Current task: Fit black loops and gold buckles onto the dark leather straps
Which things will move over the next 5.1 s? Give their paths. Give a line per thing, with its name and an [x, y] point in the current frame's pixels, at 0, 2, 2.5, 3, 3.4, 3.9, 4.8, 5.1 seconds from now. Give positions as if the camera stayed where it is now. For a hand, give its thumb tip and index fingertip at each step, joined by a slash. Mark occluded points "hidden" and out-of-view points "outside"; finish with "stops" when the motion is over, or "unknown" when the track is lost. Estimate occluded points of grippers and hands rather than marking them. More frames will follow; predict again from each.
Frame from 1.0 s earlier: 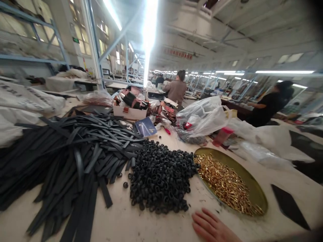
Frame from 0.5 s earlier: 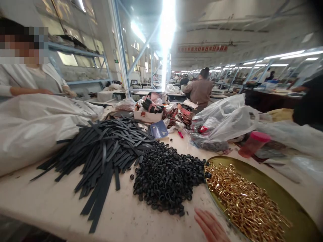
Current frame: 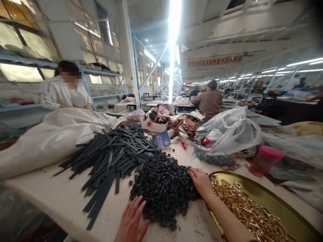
dark leather strap: hidden hidden hidden [110, 188] [112, 221] outside outside [149, 238]
pile of black loops: [163, 187] [165, 191] [166, 194] stops
left hand: [145, 217]/[146, 200] [141, 213]/[137, 194] [134, 214]/[132, 200] [109, 199]/[106, 198] [114, 216]/[116, 213] outside outside [150, 241]/[151, 233]
right hand: [190, 169]/[190, 170] [163, 168]/[165, 164] unknown

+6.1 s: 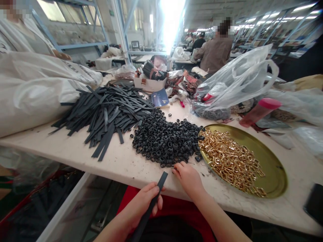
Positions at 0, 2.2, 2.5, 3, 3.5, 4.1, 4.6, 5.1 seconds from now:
dark leather strap: [150, 207] hidden [183, 178] [177, 166] [174, 170] [180, 180] [182, 185] [184, 187]
gold buckle: hidden hidden hidden [184, 170] [183, 170] [176, 182] [179, 192] [179, 195]
right hand: [175, 169]/[175, 170] [215, 149]/[212, 151] [215, 151]/[212, 150] [186, 167]/[184, 165] [185, 171]/[183, 168] [178, 180]/[175, 177] [183, 183]/[180, 187] [181, 190]/[181, 194]

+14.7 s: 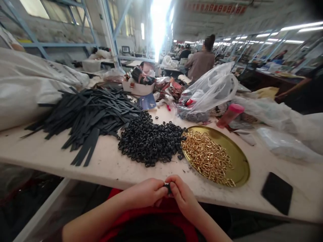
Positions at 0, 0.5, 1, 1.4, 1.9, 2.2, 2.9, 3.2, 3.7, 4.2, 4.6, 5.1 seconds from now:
dark leather strap: [168, 188] [150, 171] stops
dark leather strap: [86, 148] [86, 148] [89, 143] [148, 187] [148, 196] [163, 175] [163, 190] [171, 184] [170, 173] [171, 164] [164, 169] [167, 177]
gold buckle: [167, 185] [171, 170] stops
gold buckle: hidden hidden hidden hidden hidden hidden hidden hidden hidden hidden [173, 172] [165, 177]
black loop: hidden hidden hidden hidden [177, 159] [173, 164] [167, 188] hidden hidden hidden hidden hidden
left hand: [167, 186]/[161, 201] [142, 160]/[141, 161] [95, 146]/[95, 148] [150, 186]/[154, 184] [156, 184]/[161, 180] [161, 177]/[160, 183] [161, 192]/[159, 202] [166, 182]/[168, 180] [170, 173]/[170, 181] [175, 166]/[173, 169] [168, 172]/[167, 175] [166, 179]/[168, 187]
right hand: [171, 182]/[165, 184] [168, 175]/[169, 166] unknown

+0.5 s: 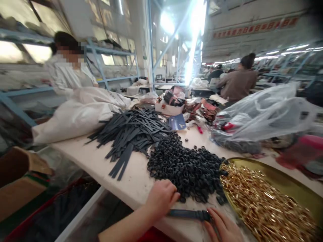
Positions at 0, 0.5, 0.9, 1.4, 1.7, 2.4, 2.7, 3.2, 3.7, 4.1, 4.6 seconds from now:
dark leather strap: [121, 161] [127, 159] [182, 235] outside [202, 225] outside outside [212, 225] [215, 212] [205, 216] [211, 232]
gold buckle: hidden hidden hidden hidden hidden hidden hidden hidden hidden [219, 227] [208, 231]
black loop: hidden hidden hidden [221, 205] [217, 212] outside hidden hidden hidden hidden hidden
left hand: [174, 193]/[172, 192] [131, 164]/[130, 164] [186, 237]/[191, 235] [194, 237]/[200, 232] [201, 228]/[198, 237] outside [210, 241]/[210, 237] [213, 226]/[212, 239] [222, 219]/[218, 222] [211, 223]/[210, 228] [210, 235]/outside

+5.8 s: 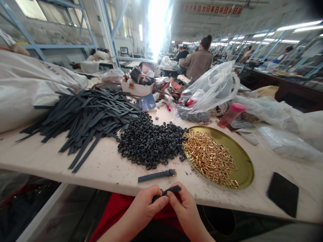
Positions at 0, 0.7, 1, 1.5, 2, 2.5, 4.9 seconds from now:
dark leather strap: [166, 193] [157, 175] [153, 173] [160, 178] [164, 183] [161, 188] hidden
gold buckle: [162, 192] hidden hidden hidden [161, 182] [164, 186] hidden
black loop: hidden hidden hidden [166, 175] [167, 183] [166, 188] hidden
left hand: [167, 197]/[159, 205] [158, 178]/[158, 176] [154, 173]/[155, 177] [163, 181]/[163, 189] [162, 185]/[162, 180] [162, 188]/[158, 185] unknown
right hand: [168, 191]/[168, 197] [166, 167]/[163, 173] [166, 159]/[164, 161] [167, 176]/[166, 174] [177, 172]/[168, 180] [167, 186]/[164, 189] unknown

